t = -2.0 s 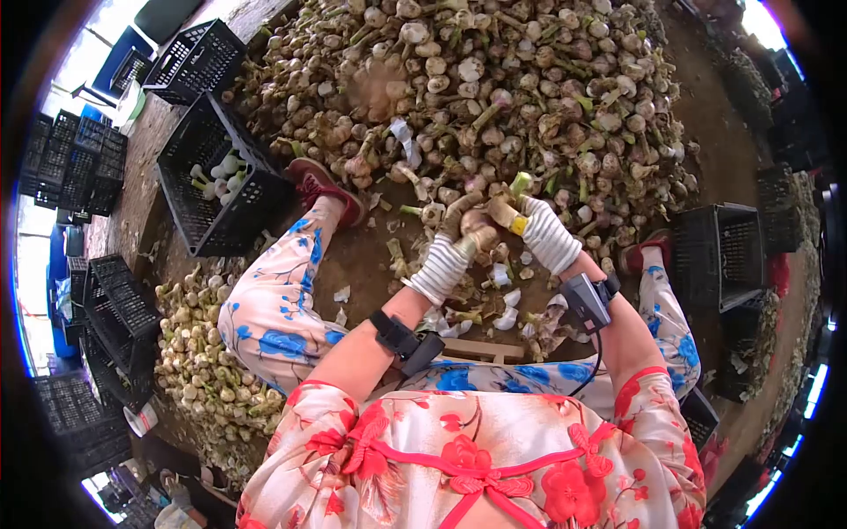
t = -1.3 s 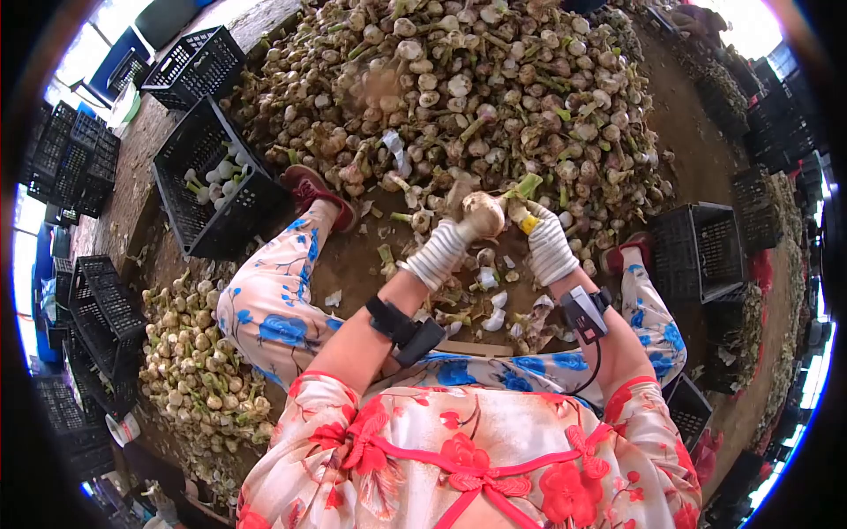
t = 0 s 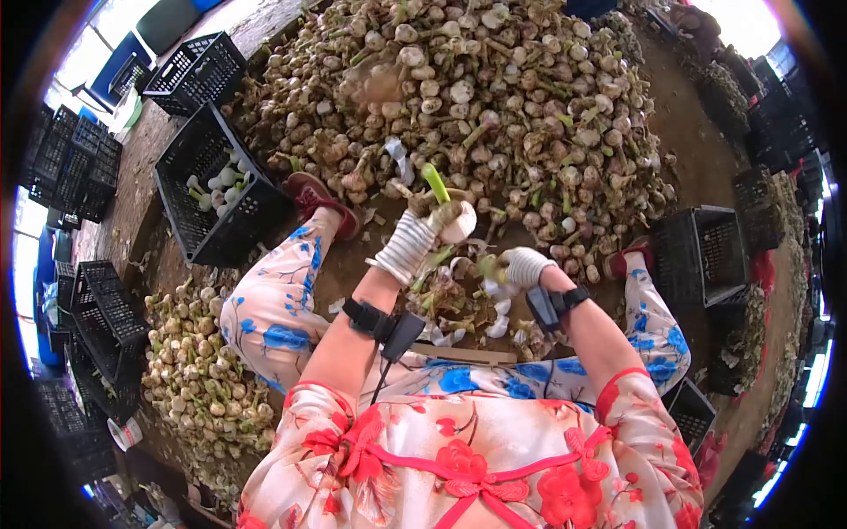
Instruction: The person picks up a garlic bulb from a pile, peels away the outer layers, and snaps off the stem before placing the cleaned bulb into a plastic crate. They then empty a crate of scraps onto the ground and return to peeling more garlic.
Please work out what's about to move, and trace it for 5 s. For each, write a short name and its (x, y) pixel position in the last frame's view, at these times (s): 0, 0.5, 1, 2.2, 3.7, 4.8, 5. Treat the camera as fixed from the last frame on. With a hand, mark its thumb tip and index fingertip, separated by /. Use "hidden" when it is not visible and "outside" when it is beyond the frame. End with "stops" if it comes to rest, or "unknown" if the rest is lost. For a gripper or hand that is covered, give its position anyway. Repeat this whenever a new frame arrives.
garlic bulb with green stem: (457, 221) (465, 235) (437, 207) (457, 225) (216, 170) hidden hidden
left hand: (458, 206)/(463, 196) (466, 213)/(472, 210) (408, 183)/(431, 187) (448, 207)/(440, 206) (260, 179)/(275, 183) (475, 217)/(479, 212) (477, 214)/(481, 236)
right hand: (498, 273)/(502, 265) (481, 224)/(484, 225) (482, 290)/(471, 290) (485, 222)/(482, 220) (502, 269)/(511, 268) (488, 211)/(485, 212) (492, 218)/(485, 217)

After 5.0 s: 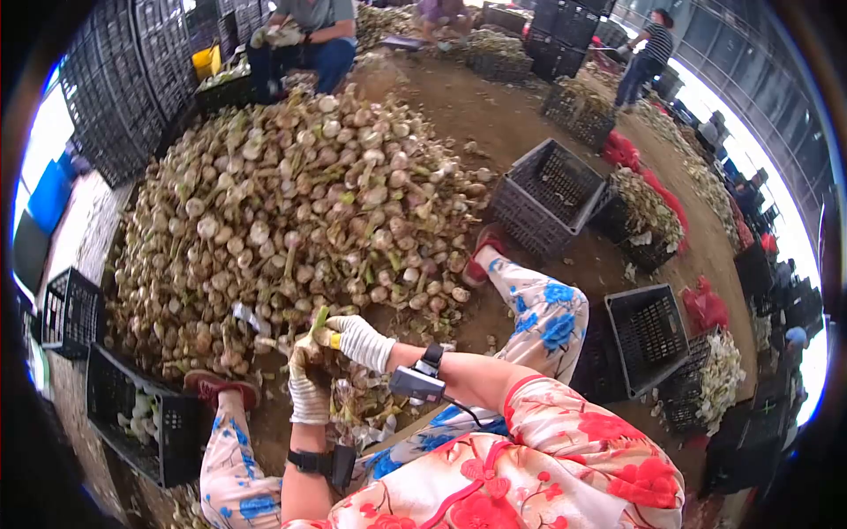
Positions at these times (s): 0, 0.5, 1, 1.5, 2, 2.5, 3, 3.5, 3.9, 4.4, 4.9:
garlic bulb with green stem: (310, 348) (317, 352) (320, 353) (303, 349) (299, 347) (304, 348) (321, 354) (276, 351) (293, 349) (306, 355) (262, 388)
left hand: (294, 347)/(312, 358) (301, 348)/(320, 342) (301, 341)/(325, 348) (316, 351)/(296, 338) (299, 352)/(301, 341) (323, 358)/(298, 325) (322, 363)/(305, 336) (261, 348)/(261, 342) (271, 346)/(266, 336) (289, 349)/(285, 341) (229, 375)/(232, 373)
right hand: (315, 336)/(312, 338) (322, 337)/(322, 343) (336, 343)/(333, 339) (321, 336)/(313, 329) (323, 342)/(315, 338) (310, 343)/(309, 329) (325, 333)/(328, 327) (349, 333)/(349, 327) (307, 336)/(307, 329) (309, 370)/(301, 341) (341, 364)/(341, 361)

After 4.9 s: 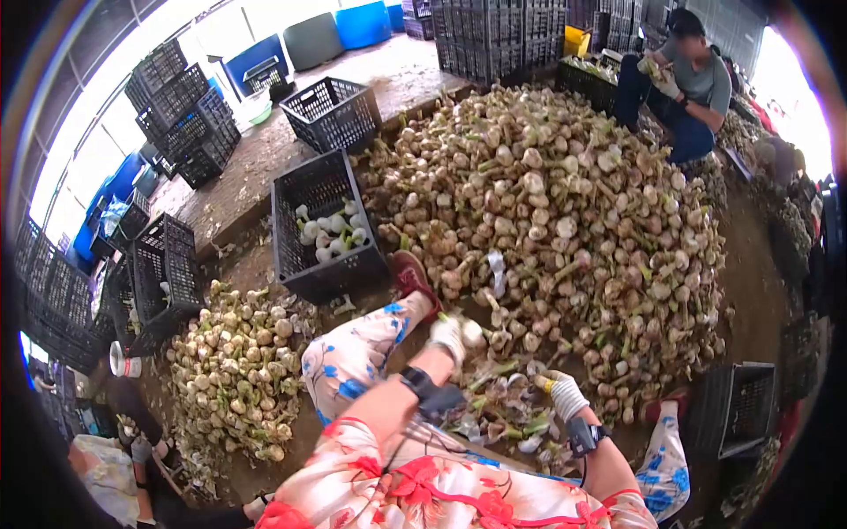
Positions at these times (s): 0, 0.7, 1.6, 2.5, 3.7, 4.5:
garlic bulb with long green stem: hidden hidden (529, 318) (562, 365) (545, 346) (537, 339)
left hand: (457, 298)/(461, 299) (453, 253)/(458, 258) (535, 333)/(530, 304) (556, 348)/(568, 353) (544, 332)/(552, 324) (541, 329)/(544, 321)
right hand: (537, 379)/(536, 376) (550, 366)/(551, 364) (547, 310)/(544, 307) (578, 354)/(572, 352) (572, 355)/(564, 345) (556, 372)/(554, 368)

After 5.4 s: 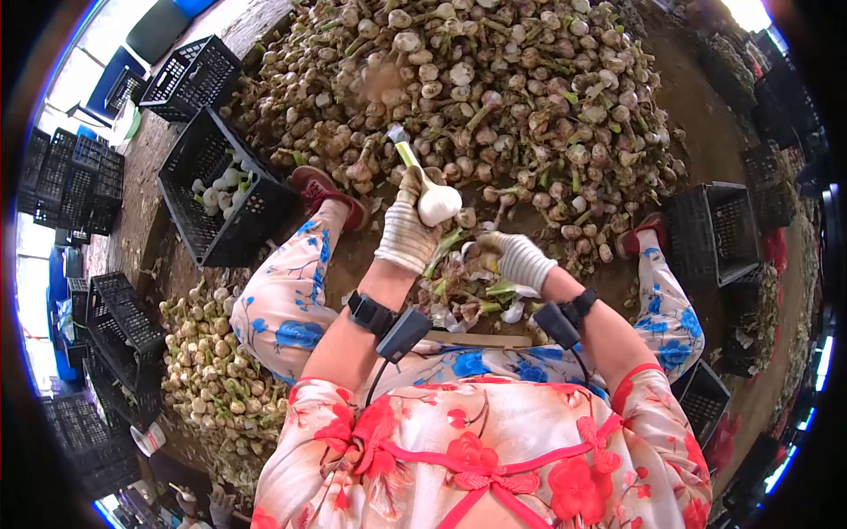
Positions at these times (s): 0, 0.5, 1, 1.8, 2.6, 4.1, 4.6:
garlic bulb with long green stem: (438, 204) (240, 155) hidden hidden hidden hidden hidden
garlic bulb with short stem: hidden hidden (462, 214) (464, 206) (460, 208) (457, 214) (429, 209)
left hand: (406, 171)/(430, 175) (237, 166)/(257, 152) (403, 197)/(410, 200) (463, 201)/(466, 180) (437, 197)/(467, 198) (444, 197)/(450, 187) (404, 190)/(420, 193)
right hand: (485, 254)/(487, 248) (497, 226)/(505, 228) (463, 221)/(466, 203) (491, 187)/(483, 189) (485, 190)/(481, 180) (487, 228)/(490, 226) (440, 253)/(443, 247)

